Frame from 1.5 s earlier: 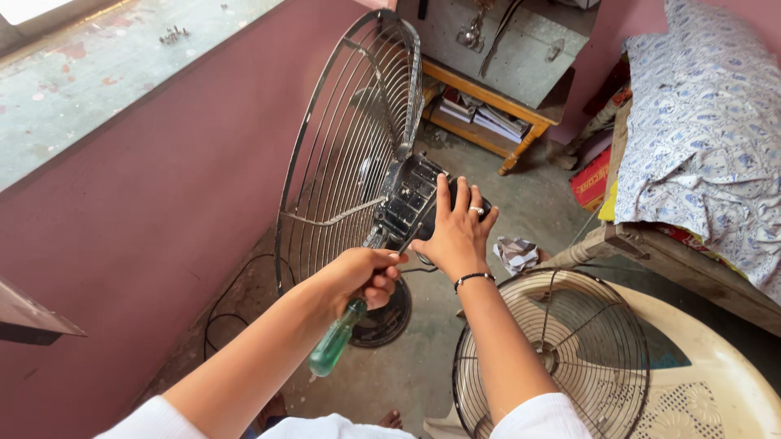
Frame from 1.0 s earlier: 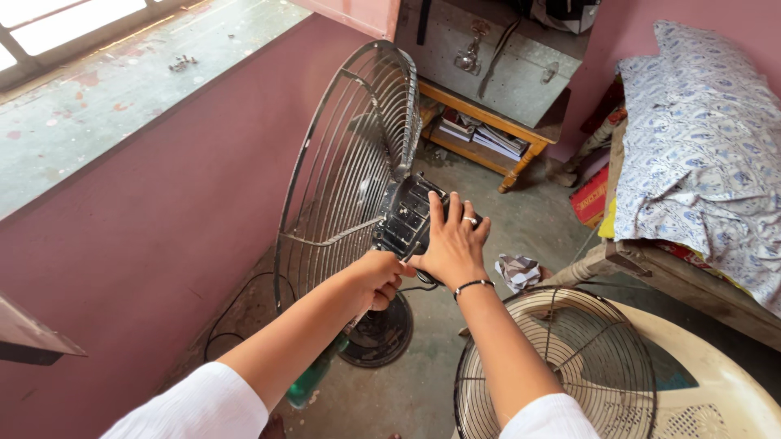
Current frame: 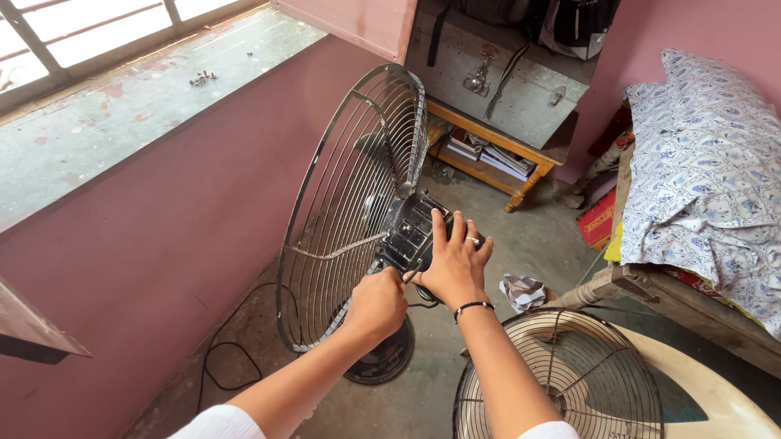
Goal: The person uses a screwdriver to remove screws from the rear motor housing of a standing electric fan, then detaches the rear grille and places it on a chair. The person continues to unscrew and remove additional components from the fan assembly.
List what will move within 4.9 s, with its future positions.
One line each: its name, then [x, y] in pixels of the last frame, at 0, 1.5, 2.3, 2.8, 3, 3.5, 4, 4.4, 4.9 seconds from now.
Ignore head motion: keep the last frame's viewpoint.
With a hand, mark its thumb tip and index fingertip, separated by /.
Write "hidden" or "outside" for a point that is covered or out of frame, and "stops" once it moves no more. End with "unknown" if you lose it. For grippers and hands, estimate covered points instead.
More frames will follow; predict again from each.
green-handled screwdriver: hidden [323, 332] [325, 295] [315, 320] [315, 325] [313, 327] [318, 328] [330, 333] [381, 370]
left hand: [399, 287]/[394, 288] [399, 291]/[398, 293] [400, 285]/[395, 290] [400, 282]/[399, 275] [398, 285]/[401, 275] [399, 287]/[397, 286] [404, 287]/[405, 282] [421, 281]/[422, 275] [407, 245]/[399, 264]
right hand: [407, 281]/[439, 210] [406, 277]/[439, 210] [419, 269]/[438, 212] [412, 275]/[441, 213] [410, 269]/[450, 215] [419, 283]/[456, 219] [412, 276]/[458, 219] [423, 268]/[456, 219] [421, 276]/[427, 244]

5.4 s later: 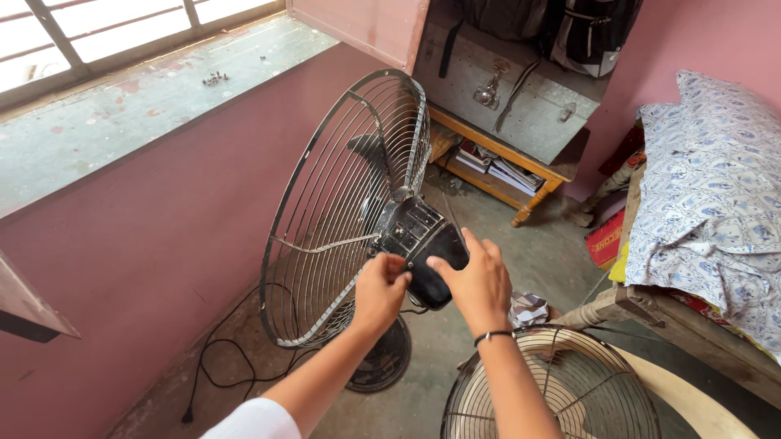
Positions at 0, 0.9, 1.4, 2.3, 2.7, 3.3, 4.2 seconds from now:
green-handled screwdriver: [461, 232] [526, 324] [525, 321] stops
left hand: [409, 272]/[400, 262] [412, 262]/[401, 261] [411, 255]/[398, 257] [406, 262]/[405, 256] [407, 257]/[404, 259] [411, 262]/[412, 254] [405, 269]/[407, 257]
right hand: [432, 262]/[466, 233] [420, 260]/[450, 224] [418, 259]/[450, 221] [422, 263]/[454, 223] stops

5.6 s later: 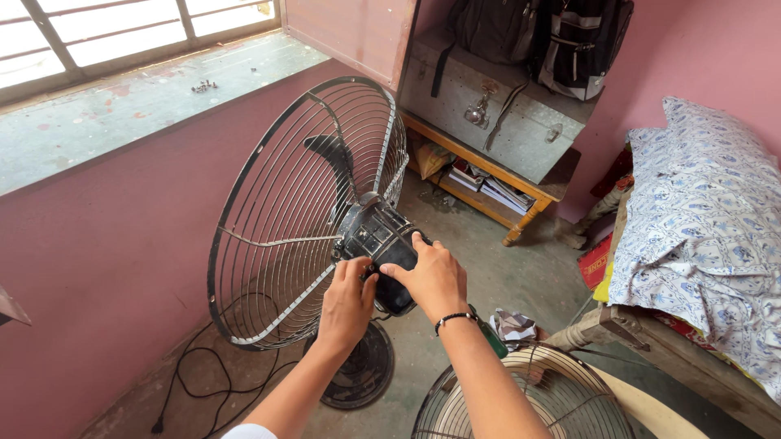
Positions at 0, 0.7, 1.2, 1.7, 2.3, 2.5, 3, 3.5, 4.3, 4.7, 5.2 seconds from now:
small metal screw: hidden [373, 266] hidden hidden hidden hidden hidden hidden [369, 283] hidden hidden
left hand: [372, 274]/[364, 261] [371, 268]/[368, 269] [369, 276]/[361, 270] [375, 273]/[367, 265] [373, 274]/[370, 268] [374, 273]/[368, 270] [376, 263]/[365, 272] [371, 274]/[371, 267] [367, 283]/[362, 288] [357, 291]/[361, 295] [359, 297]/[375, 294]

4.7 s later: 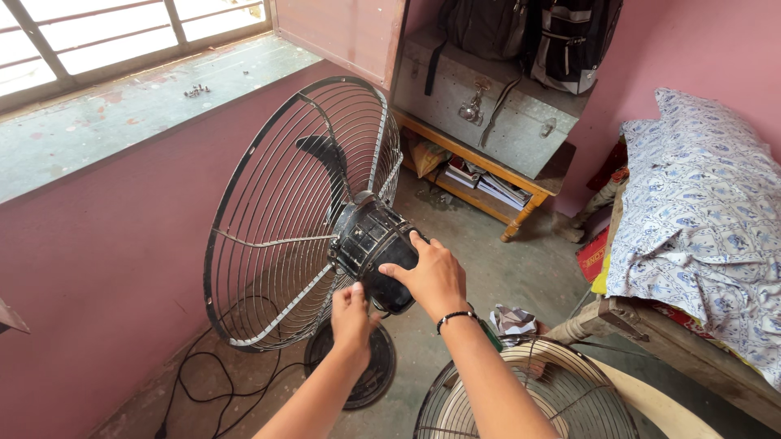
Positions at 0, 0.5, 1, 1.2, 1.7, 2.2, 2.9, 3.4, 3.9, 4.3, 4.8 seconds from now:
green-handled screwdriver: [487, 332] [486, 317] [463, 291] [453, 281] [430, 255] [390, 192] outside [258, 29] [294, 91] [318, 101] [319, 102]
small metal screw: hidden hidden hidden hidden [380, 272] [302, 179] hidden hidden hidden [282, 81] [284, 79]
left hand: [358, 288]/[363, 291] [361, 294]/[377, 290] [360, 294]/[378, 289] [360, 294]/[372, 295] [380, 275]/[386, 277] [353, 185]/[366, 197] [194, 52]/[171, 5] [245, 109]/[227, 83] [287, 130]/[276, 111] [311, 118]/[298, 107] [311, 119]/[299, 104]
right hand: [382, 272]/[417, 234] [382, 275]/[424, 233] [384, 282]/[434, 235] [383, 284]/[433, 238] [409, 265]/[411, 250] [355, 195]/[354, 185] [230, 13]/[235, 9] [273, 46]/[273, 49] [299, 104]/[300, 104] [314, 110]/[316, 110] [313, 109]/[316, 106]

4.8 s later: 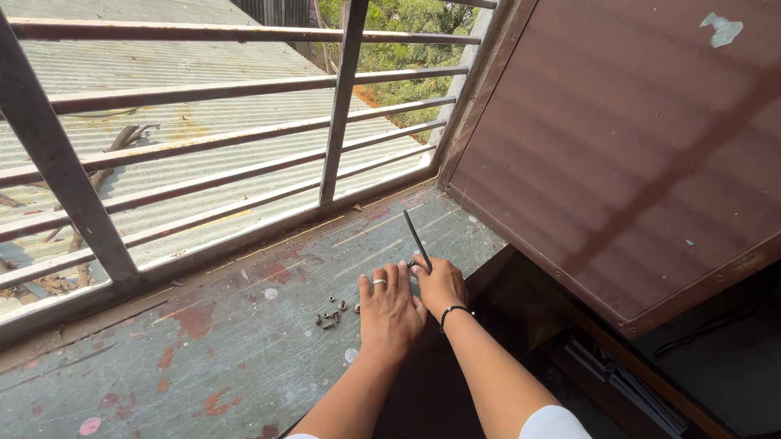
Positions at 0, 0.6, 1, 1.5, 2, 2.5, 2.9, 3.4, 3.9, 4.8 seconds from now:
green-handled screwdriver: [425, 256] [446, 253] [451, 262] [582, 389] outside hidden outside outside outside outside
small metal screw: [411, 265] [392, 301] [392, 301] [392, 301] [392, 301] [392, 301] [392, 301] [392, 301] hidden hidden
left hand: [414, 298]/[397, 262] [395, 301]/[370, 265] [404, 318]/[379, 267] [484, 398]/[456, 306] unknown
right hand: [414, 268]/[416, 257] [446, 270]/[442, 258] [473, 286]/[457, 265] [543, 353]/[528, 290] outside unknown

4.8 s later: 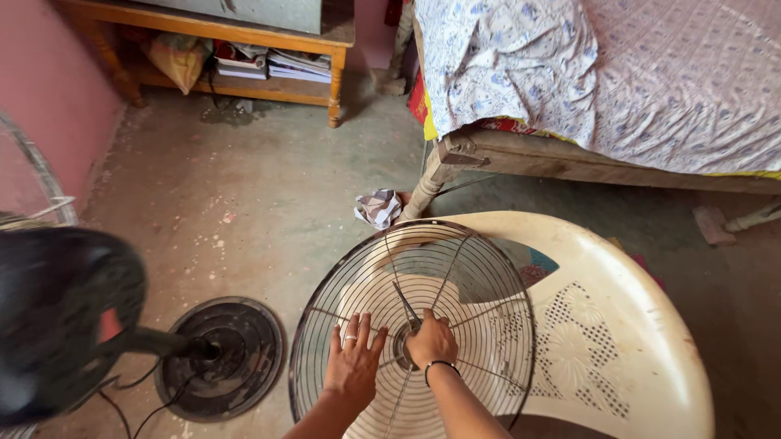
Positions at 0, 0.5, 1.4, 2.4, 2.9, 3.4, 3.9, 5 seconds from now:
green-handled screwdriver: [410, 312] [421, 301] [409, 270] [440, 248] [495, 37] outside outside outside
round wire fan grille: [411, 341] [402, 323] [404, 315] [359, 296] [333, 93] outside outside outside
left hand: [364, 371]/[381, 324] [386, 348]/[370, 298] [362, 299]/[334, 259] [375, 303]/[332, 231] [365, 56]/outside outside outside outside
right hand: [411, 336]/[429, 309] [400, 308]/[434, 285] [390, 289]/[419, 258] [395, 256]/[439, 238] [427, 50]/[496, 32] outside outside outside

